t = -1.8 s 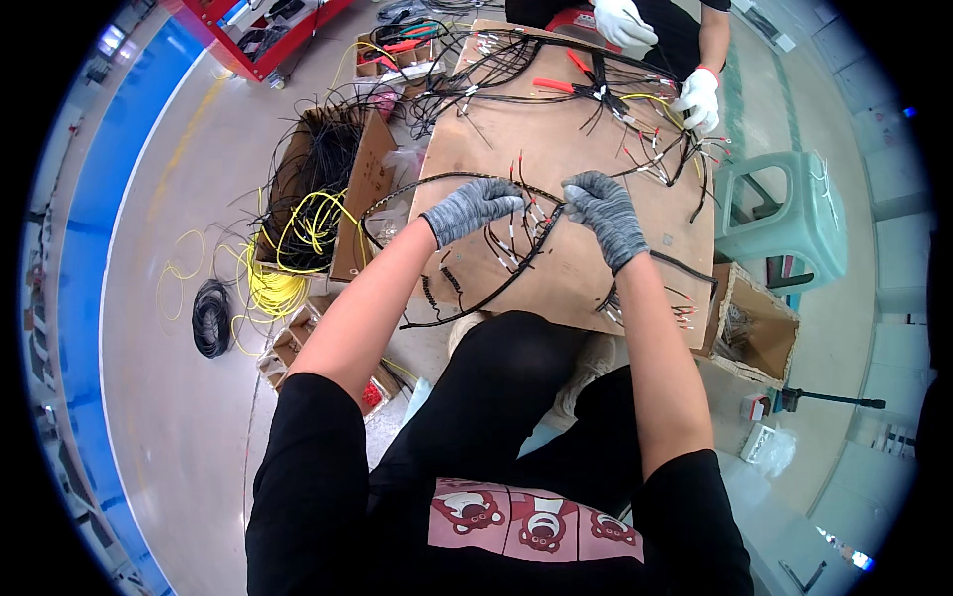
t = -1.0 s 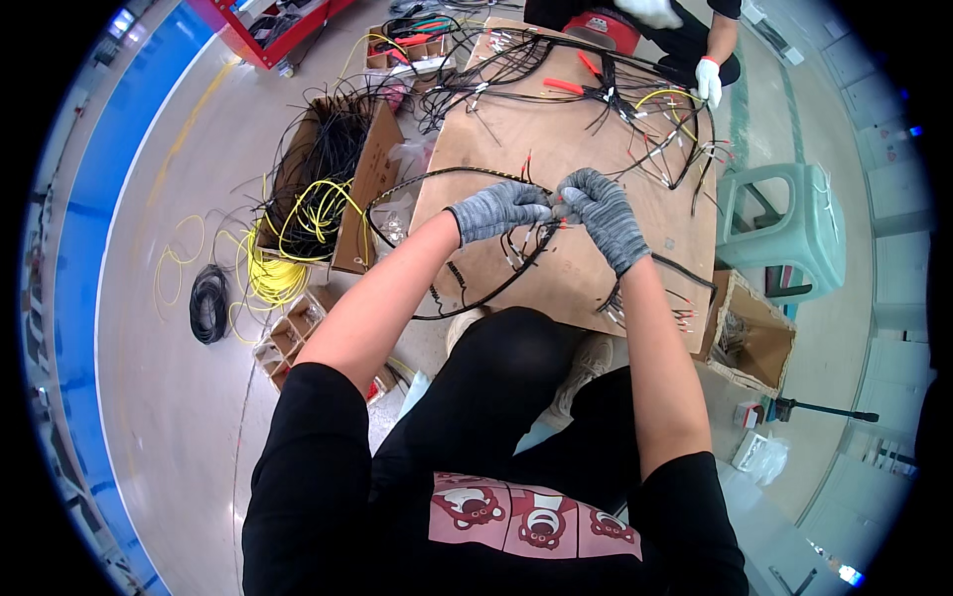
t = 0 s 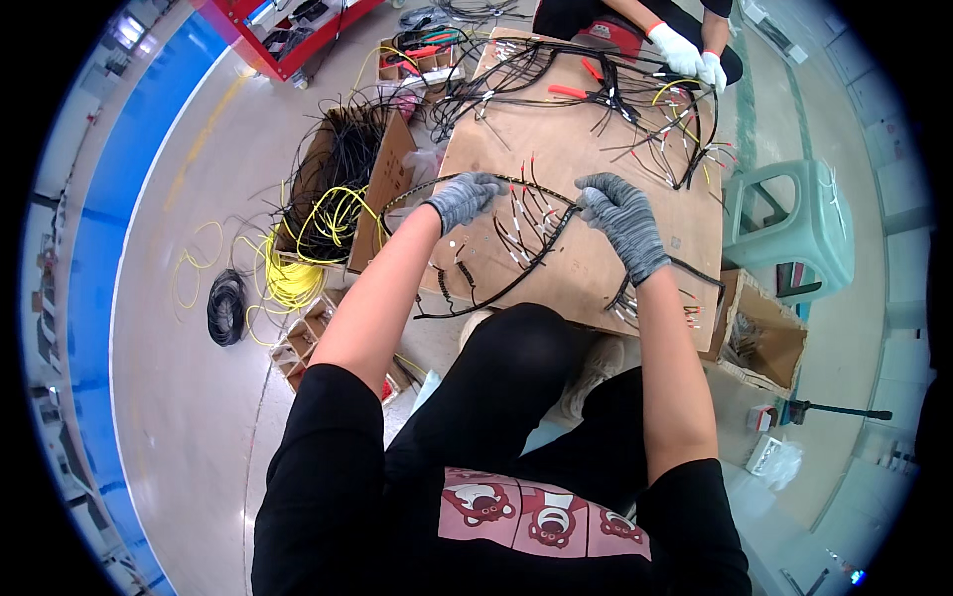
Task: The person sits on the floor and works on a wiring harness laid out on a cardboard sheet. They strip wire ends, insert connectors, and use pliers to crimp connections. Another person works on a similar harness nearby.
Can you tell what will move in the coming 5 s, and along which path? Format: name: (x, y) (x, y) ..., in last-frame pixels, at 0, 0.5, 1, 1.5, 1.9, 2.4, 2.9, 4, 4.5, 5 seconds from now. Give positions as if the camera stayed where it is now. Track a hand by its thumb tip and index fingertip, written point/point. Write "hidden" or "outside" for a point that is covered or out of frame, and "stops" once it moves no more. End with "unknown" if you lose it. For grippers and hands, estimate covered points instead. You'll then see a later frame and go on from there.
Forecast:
handful of red wire connectors: hidden (515, 233) (545, 258) hidden hidden hidden hidden hidden hidden hidden
left hand: (500, 185)/(504, 190) (477, 201)/(513, 190) (523, 231)/(541, 222) (521, 234)/(499, 215) (525, 231)/(517, 229) (539, 237)/(531, 234) (537, 236)/(528, 229) (505, 242)/(523, 235) (494, 244)/(499, 239) (540, 240)/(536, 236)
right hand: (589, 192)/(579, 186) (542, 233)/(545, 218) (557, 245)/(563, 231) (573, 242)/(563, 234) (560, 239)/(557, 235) (560, 222)/(555, 217) (555, 225)/(554, 220) (537, 261)/(534, 249) (611, 249)/(608, 242) (566, 227)/(564, 223)

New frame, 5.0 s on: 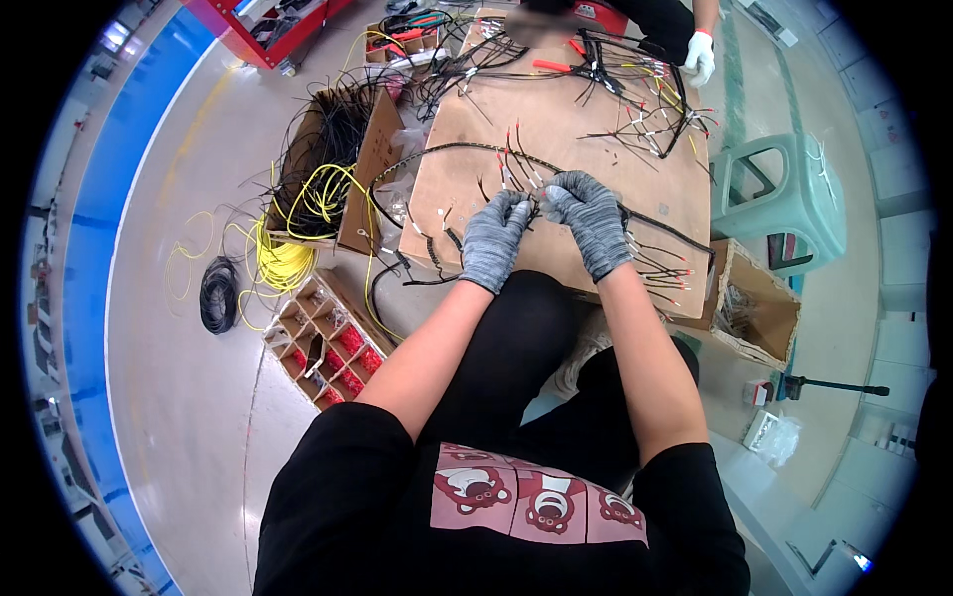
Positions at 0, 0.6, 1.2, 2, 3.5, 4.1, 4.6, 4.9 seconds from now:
left hand: (526, 204)/(522, 202) (533, 211)/(527, 208) (502, 203)/(502, 197) (476, 217)/(496, 205) (499, 216)/(491, 214) (505, 216)/(496, 210) (476, 206)/(472, 199) (446, 212)/(481, 205)
right hand: (552, 189)/(550, 186) (553, 193)/(551, 189) (573, 186)/(569, 186) (511, 238)/(512, 226) (518, 205)/(517, 203) (515, 207)/(516, 205) (518, 208)/(520, 203) (503, 235)/(502, 223)

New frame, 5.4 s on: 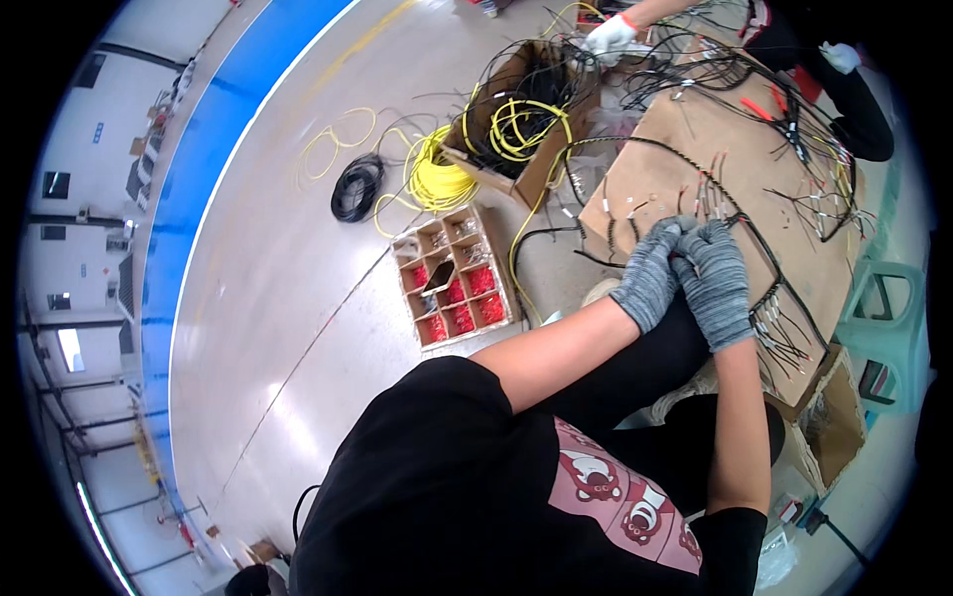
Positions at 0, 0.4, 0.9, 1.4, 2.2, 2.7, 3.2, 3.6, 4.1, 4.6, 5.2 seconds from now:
small red wire connector: hidden hidden hidden hidden hidden (690, 246) (692, 246) (694, 245) (696, 242) (714, 239) (714, 239)
left hand: (673, 227)/(688, 222) (636, 242)/(649, 236) (431, 313)/(434, 316) (409, 308)/(431, 302) (414, 305)/(413, 303) (525, 226)/(528, 218) (673, 211)/(668, 194) (679, 215)/(673, 205) (685, 231)/(684, 224) (693, 235)/(695, 232) (702, 242)/(697, 234)
right hand: (681, 262)/(681, 246) (644, 271)/(642, 260) (642, 268)/(641, 260) (616, 267)/(619, 259) (627, 268)/(630, 260) (697, 251)/(697, 248) (704, 247)/(708, 243) (699, 248)/(705, 246) (701, 243)/(706, 240) (722, 240)/(726, 234) (725, 241)/(730, 234)

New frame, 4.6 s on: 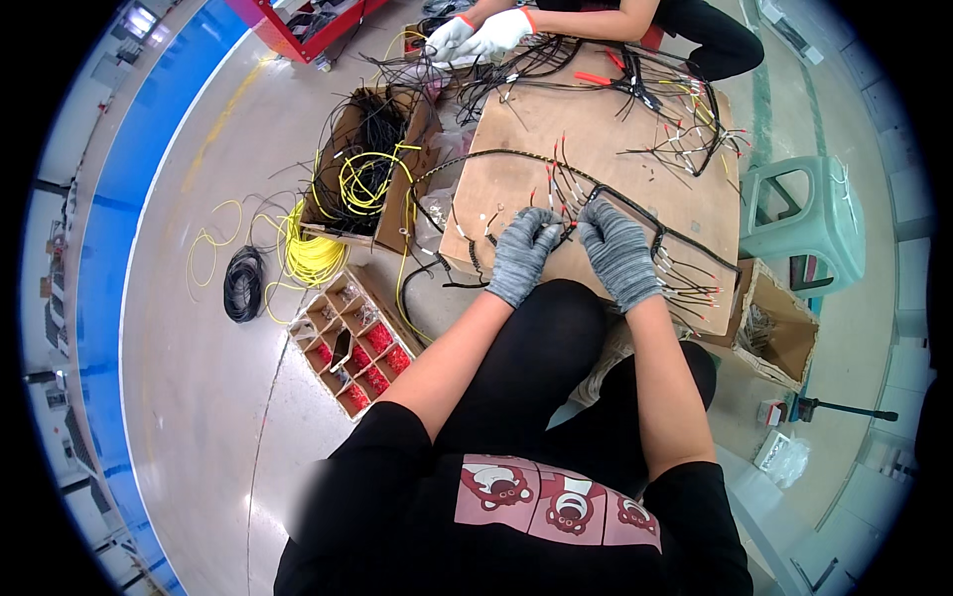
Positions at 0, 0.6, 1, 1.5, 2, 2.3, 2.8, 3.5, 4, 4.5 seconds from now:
left hand: (554, 228)/(555, 224) (566, 231)/(559, 225) (566, 231)/(561, 224) (566, 228)/(561, 222) (567, 231)/(563, 223) (561, 225)/(557, 220) (562, 225)/(558, 219) (576, 233)/(570, 226) (567, 222)/(567, 217) (561, 223)/(563, 218)

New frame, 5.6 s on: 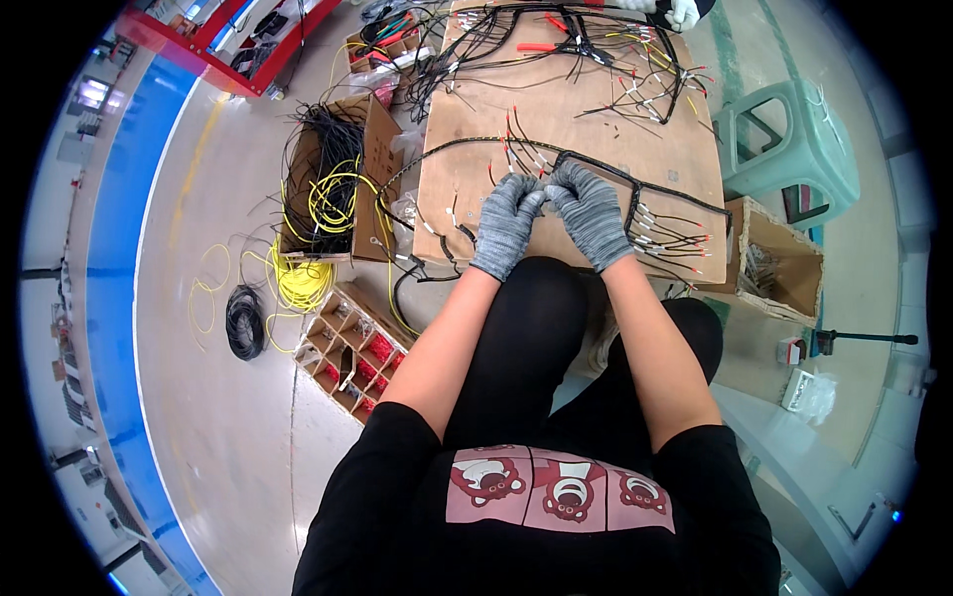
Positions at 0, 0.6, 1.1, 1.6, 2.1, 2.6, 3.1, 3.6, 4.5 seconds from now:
small red wire connector: hidden hidden hidden hidden (549, 198) (571, 192) (569, 183) (570, 188) hidden
left hand: (539, 195)/(537, 190) (554, 201)/(550, 191) (548, 204)/(560, 187) (548, 192)/(540, 181) (540, 201)/(541, 197) (563, 213)/(557, 204) (560, 211)/(558, 202) (564, 213)/(561, 203) (546, 201)/(545, 194)
right hand: (552, 189)/(553, 187) (565, 197)/(567, 184) (565, 197)/(568, 180) (562, 190)/(563, 177) (560, 198)/(562, 193) (581, 210)/(578, 202) (579, 206)/(579, 199) (565, 217)/(571, 209) (591, 198)/(581, 204)

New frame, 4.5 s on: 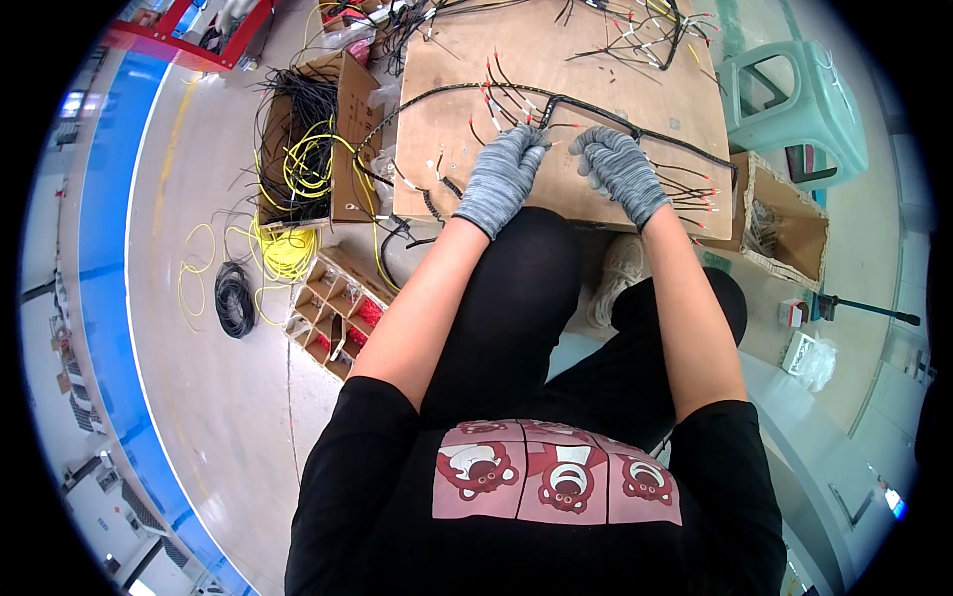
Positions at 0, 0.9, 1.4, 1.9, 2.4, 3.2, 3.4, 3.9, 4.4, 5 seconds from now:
small red wire connector: hidden hidden hidden hidden hidden (582, 128) (559, 137) (551, 139) stops
left hand: (538, 149)/(536, 141) (537, 147)/(537, 140) (540, 149)/(538, 141) (537, 141)/(538, 131) (523, 130)/(525, 127) (521, 128)/(520, 122) (526, 136)/(525, 128) (538, 141)/(537, 136) stops
right hand: (588, 146)/(577, 152) (553, 155)/(555, 152) (566, 151)/(561, 154) (580, 144)/(569, 141) (579, 147)/(564, 140) (579, 139)/(568, 126) (564, 138)/(563, 135) (561, 137)/(566, 130) stops

